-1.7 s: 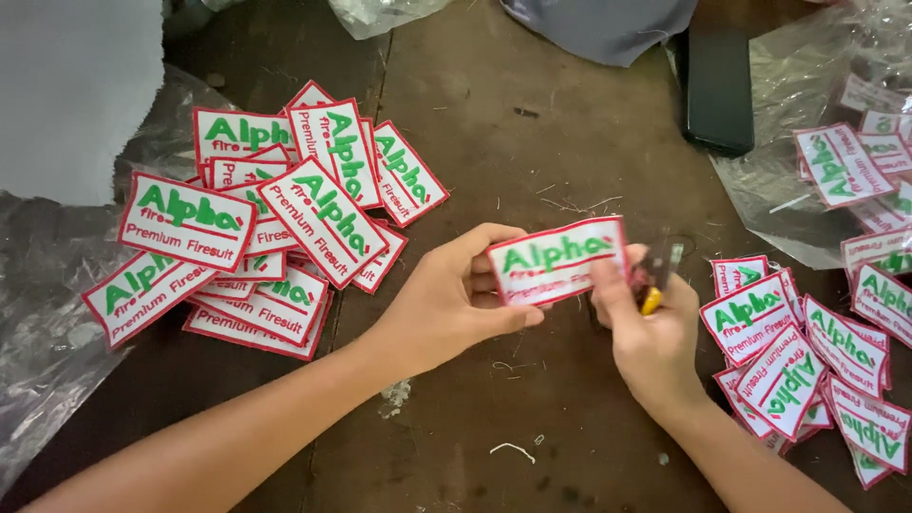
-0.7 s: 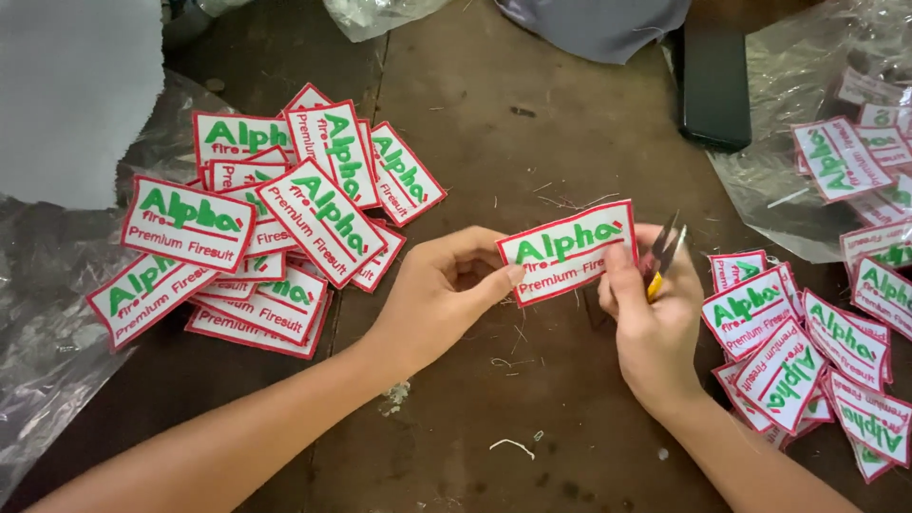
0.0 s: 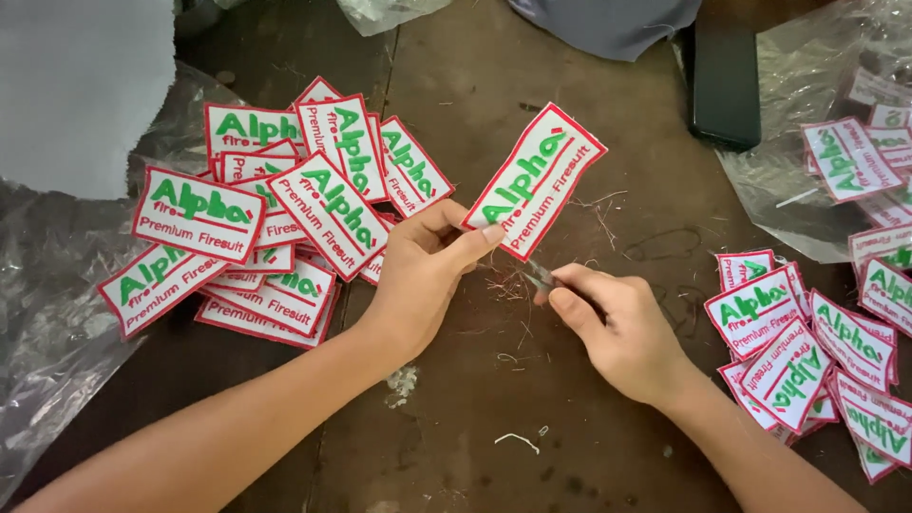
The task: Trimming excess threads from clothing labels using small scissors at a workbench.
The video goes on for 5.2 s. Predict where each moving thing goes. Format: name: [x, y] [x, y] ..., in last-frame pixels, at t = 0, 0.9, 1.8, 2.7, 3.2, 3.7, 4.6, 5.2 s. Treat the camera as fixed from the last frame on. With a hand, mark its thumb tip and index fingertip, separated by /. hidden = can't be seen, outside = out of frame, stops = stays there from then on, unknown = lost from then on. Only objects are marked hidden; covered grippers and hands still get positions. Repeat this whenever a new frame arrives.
white Alpha embroidered patch with red border: [534, 181] [558, 204] [570, 215] [566, 210] [569, 215] [550, 221] [576, 226] [627, 211]
small yellow-handled thread snips: [549, 278] [561, 296] [560, 296] [558, 294] [554, 297] [589, 265] [637, 292] [719, 246]
left hand: [502, 235]/[491, 237] [519, 250]/[509, 249] [523, 264]/[516, 265] [525, 261]/[518, 262] [526, 262]/[518, 264] [507, 241]/[505, 216] [512, 246]/[530, 225] [532, 293]/[539, 250]
right hand: [558, 285]/[545, 307] [579, 286]/[561, 335] [573, 284]/[562, 335] [571, 281]/[563, 336] [562, 284]/[565, 338] [576, 280]/[592, 249] [578, 294]/[614, 252] [669, 220]/[668, 227]

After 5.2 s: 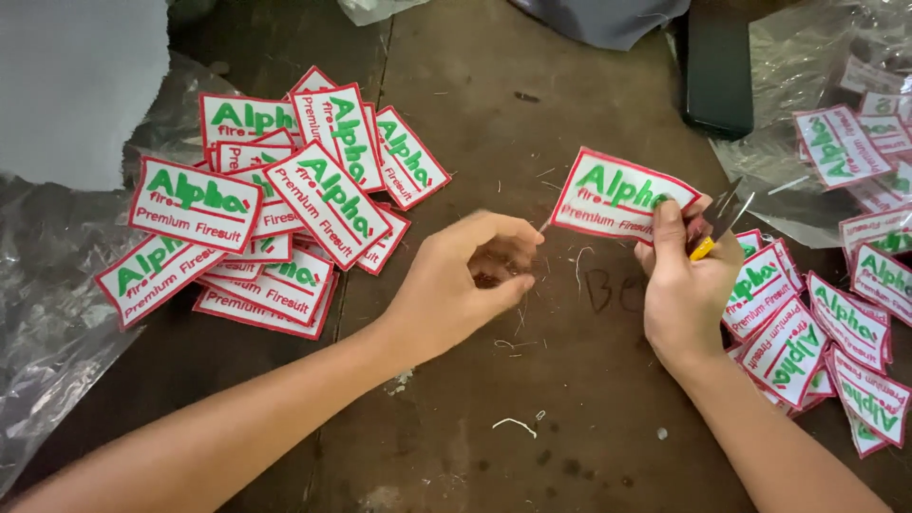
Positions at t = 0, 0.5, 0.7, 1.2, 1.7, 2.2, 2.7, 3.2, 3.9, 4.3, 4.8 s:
white Alpha embroidered patch with red border: [623, 200] [602, 224] [612, 220] [580, 240] [554, 280] [500, 310] [508, 325] [506, 327] [571, 340] [556, 247] [575, 254]
small yellow-handled thread snips: [714, 232] [695, 241] [695, 234] [631, 245] [586, 279] [573, 285] [567, 284] [571, 288] [621, 272] [613, 314] [583, 268]
left hand: [529, 280]/[537, 238] [537, 265]/[539, 239] [531, 259]/[529, 254] [522, 278]/[538, 283] [511, 235]/[518, 244] [512, 238]/[515, 247] [514, 253]/[524, 261] [517, 248]/[517, 252] [544, 291]/[559, 279] [514, 240]/[513, 233] [527, 255]/[541, 259]
right hand: [665, 208]/[663, 215] [646, 219]/[642, 225] [650, 211]/[645, 228] [587, 230]/[610, 230] [565, 270]/[565, 276] [554, 280]/[570, 301] [554, 281]/[577, 306] [551, 300]/[565, 299] [575, 277]/[584, 300] [602, 332]/[605, 274] [576, 262]/[591, 253]

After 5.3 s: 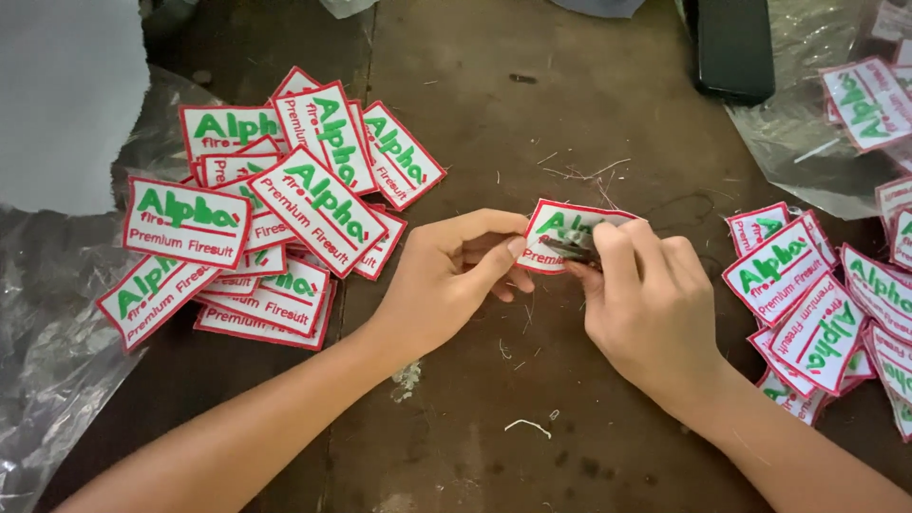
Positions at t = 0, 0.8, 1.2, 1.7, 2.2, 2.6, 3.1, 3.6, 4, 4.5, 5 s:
white Alpha embroidered patch with red border: [576, 239] [574, 240] [562, 265] [576, 250] [562, 229] [560, 224] [571, 226] [565, 225] [570, 224] [571, 227] [561, 226]
small yellow-handled thread snips: [583, 248] [620, 237] [646, 252] [657, 241] [587, 245] [567, 253] [566, 255] [568, 249] [569, 254] [567, 253] [554, 260]
left hand: [520, 248]/[538, 238] [520, 248]/[535, 242] [530, 253]/[529, 230] [484, 208]/[497, 251] [505, 225]/[518, 229] [511, 231]/[523, 231] [517, 238]/[524, 243] [509, 232]/[521, 237] [517, 238]/[526, 247] [507, 233]/[526, 228] [502, 230]/[521, 220]
right hand: [577, 254]/[603, 242] [594, 249]/[635, 207] [603, 226]/[601, 245] [629, 207]/[622, 232] [570, 258]/[605, 220] [566, 251]/[585, 247] [556, 261]/[583, 248] [564, 258]/[587, 247] [560, 263]/[584, 253] [563, 271]/[574, 253] [547, 279]/[562, 258]

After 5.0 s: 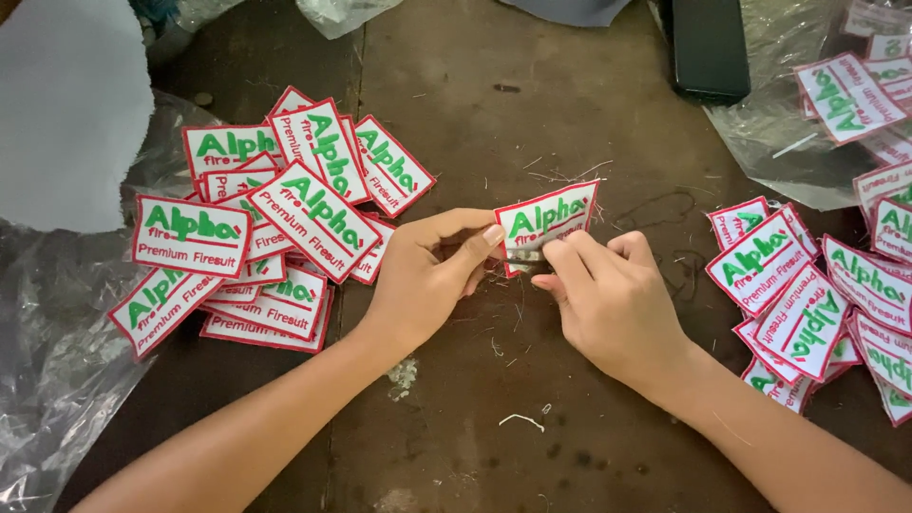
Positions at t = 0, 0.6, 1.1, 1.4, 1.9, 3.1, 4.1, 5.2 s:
white Alpha embroidered patch with red border: [546, 227] [524, 172] [542, 197] [534, 195] [526, 166] [528, 172] [521, 179] [528, 184]
small yellow-handled thread snips: [542, 259] [552, 255] [562, 248] [567, 238] [560, 249] [553, 250] [552, 254] [550, 259]
left hand: [490, 232]/[508, 222] [481, 222]/[489, 207] [497, 242]/[503, 232] [497, 242]/[503, 235] [483, 220]/[492, 208] [494, 231]/[494, 222] [496, 239]/[493, 221] [498, 244]/[490, 236]
right hand: [536, 278]/[550, 257] [548, 271]/[562, 250] [552, 263]/[579, 242] [571, 252]/[577, 243] [558, 266]/[568, 249] [550, 267]/[564, 252] [541, 269]/[565, 250] [540, 279]/[563, 261]

